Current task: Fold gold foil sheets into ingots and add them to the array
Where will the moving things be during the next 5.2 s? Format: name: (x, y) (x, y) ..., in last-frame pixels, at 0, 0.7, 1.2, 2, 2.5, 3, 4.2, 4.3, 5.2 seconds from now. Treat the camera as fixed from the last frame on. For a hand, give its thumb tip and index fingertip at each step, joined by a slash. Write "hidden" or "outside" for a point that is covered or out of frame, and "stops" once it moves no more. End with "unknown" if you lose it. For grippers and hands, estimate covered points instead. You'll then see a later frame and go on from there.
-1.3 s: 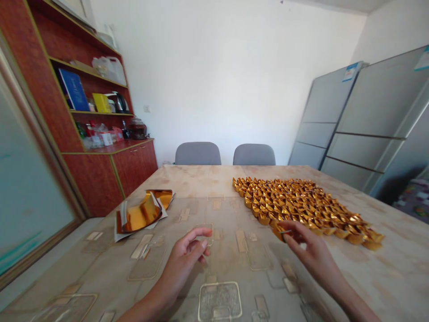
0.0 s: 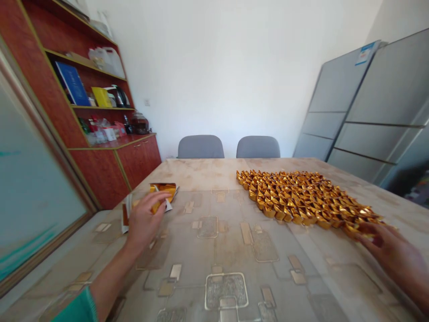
gold foil sheet with white back: (139, 207) (144, 206) (147, 204) (211, 242) (223, 225) (224, 252) (230, 263) (230, 266) (223, 246)
left hand: (167, 204)/(173, 199) (160, 214)/(162, 212) (153, 208)/(157, 209) (227, 267)/(233, 260) (211, 231)/(204, 221) (207, 241)/(220, 226) (214, 272)/(225, 268) (212, 281)/(224, 277) (209, 256)/(215, 240)
right hand: (356, 232)/(359, 229) (248, 223)/(245, 226) (251, 220)/(251, 224) (243, 229)/(232, 235) (242, 232)/(229, 225) (244, 265)/(232, 264) (250, 262)/(243, 265) (251, 266)/(243, 270) (242, 242)/(245, 251)

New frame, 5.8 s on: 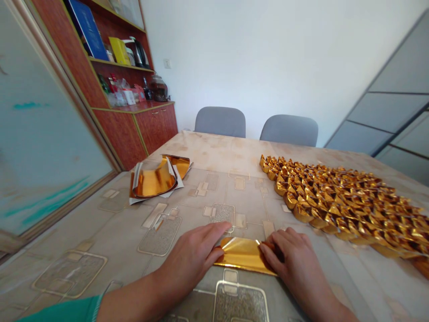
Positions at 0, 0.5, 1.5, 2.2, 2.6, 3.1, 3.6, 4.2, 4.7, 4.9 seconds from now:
gold foil sheet with white back: (243, 254) (244, 254) (247, 254) (243, 256) (244, 258) (242, 248) (241, 245) (241, 241) (239, 240) (238, 239)
left hand: (219, 249)/(231, 228) (223, 251)/(228, 248) (234, 279)/(251, 275) (205, 274)/(231, 276) (211, 278)/(229, 279) (222, 267)/(221, 267) (209, 282)/(216, 266) (221, 252)/(222, 252) (220, 245)/(225, 238) (219, 244)/(222, 239)
right hand: (262, 245)/(269, 256) (264, 245)/(265, 247) (259, 297)/(251, 275) (239, 307)/(238, 270) (276, 319)/(272, 286) (242, 280)/(235, 282) (232, 262)/(230, 265) (229, 253)/(228, 260) (234, 249)/(235, 259) (235, 247)/(238, 258)

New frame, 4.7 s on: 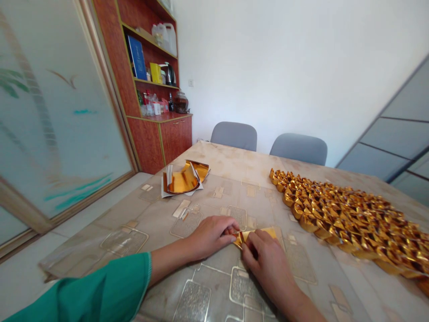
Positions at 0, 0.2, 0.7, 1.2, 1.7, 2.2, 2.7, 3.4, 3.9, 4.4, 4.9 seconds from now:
gold foil sheet with white back: (251, 237) (250, 236) (250, 237) (249, 237) (253, 241) (256, 242) (253, 238) (255, 244) (256, 260) stops
left hand: (235, 239)/(239, 234) (234, 238)/(236, 235) (234, 238)/(235, 236) (232, 231)/(230, 235) (238, 257)/(248, 251) (237, 261)/(248, 255) (241, 241)/(244, 244) (244, 256)/(245, 250) (247, 251)/(244, 250) (249, 257)/(247, 254) (245, 251)/(245, 255)
right hand: (246, 244)/(247, 253) (247, 243)/(249, 253) (246, 245)/(244, 244) (246, 246)/(242, 241) (263, 253)/(255, 257) (257, 270)/(252, 272) (265, 256)/(261, 252) (270, 263)/(266, 261) (274, 265)/(266, 273) (271, 289)/(267, 279) (268, 278)/(264, 269)

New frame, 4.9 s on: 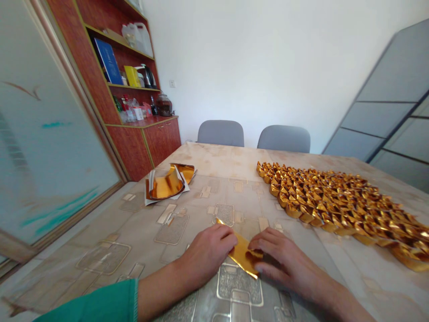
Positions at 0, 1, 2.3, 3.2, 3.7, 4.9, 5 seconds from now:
gold foil sheet with white back: (242, 253) (240, 245) (239, 240) (236, 238) (236, 237) (235, 239) (238, 234)
left hand: (233, 246)/(233, 250) (243, 288)/(238, 262) (234, 269)/(234, 258) (216, 252)/(216, 258) (212, 256)/(215, 259) (222, 271)/(223, 275) (232, 270)/(235, 264)
right hand: (253, 269)/(250, 261) (246, 270)/(235, 270) (241, 254)/(240, 260) (239, 250)/(242, 258) (238, 250)/(240, 254) stops

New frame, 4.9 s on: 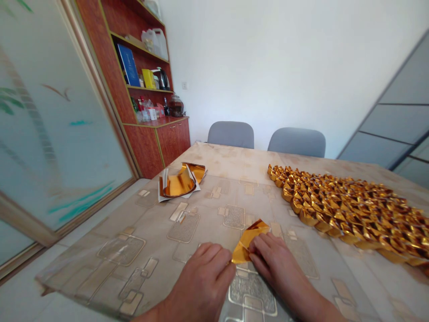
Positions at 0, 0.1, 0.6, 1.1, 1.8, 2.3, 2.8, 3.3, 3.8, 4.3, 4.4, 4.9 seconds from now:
gold foil sheet with white back: (247, 242) (250, 237) (253, 239) (254, 237) (255, 241) (254, 234) (249, 226) (246, 231) (251, 233) (254, 250) (252, 256) (257, 258)
left hand: (234, 274)/(235, 278) (244, 274)/(247, 268) (239, 259)/(238, 265) (248, 252)/(241, 263) (238, 229)/(235, 235) (245, 223)/(240, 225) (240, 214)/(241, 213) (235, 213)/(237, 213) (239, 217)/(237, 215) (245, 248)/(242, 244) (241, 256)/(243, 257) (247, 262)/(251, 264)
right hand: (252, 253)/(252, 258) (252, 253)/(252, 258) (253, 253)/(252, 260) (254, 251)/(258, 261) (275, 240)/(262, 224) (266, 237)/(264, 225) (266, 234)/(262, 238) (269, 251)/(248, 238) (269, 246)/(258, 242) (272, 248)/(271, 247) (270, 250)/(274, 252) (273, 259)/(268, 260)

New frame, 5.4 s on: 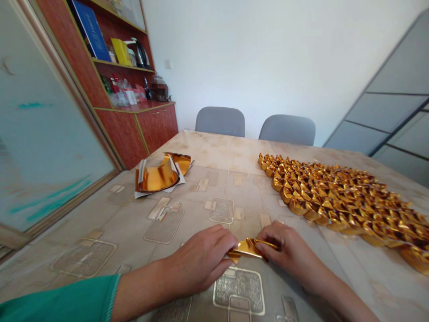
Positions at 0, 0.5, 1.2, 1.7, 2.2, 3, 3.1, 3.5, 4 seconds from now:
left hand: (234, 261)/(238, 257) (234, 281)/(245, 259) (234, 278)/(244, 260) (229, 268)/(243, 259) (223, 264)/(243, 257) (229, 266)/(241, 263) (229, 270)/(244, 265) (233, 270)/(234, 270) (243, 254)/(240, 250)
right hand: (257, 243)/(259, 253) (256, 246)/(259, 251) (255, 246)/(257, 249) (251, 246)/(252, 253) stops

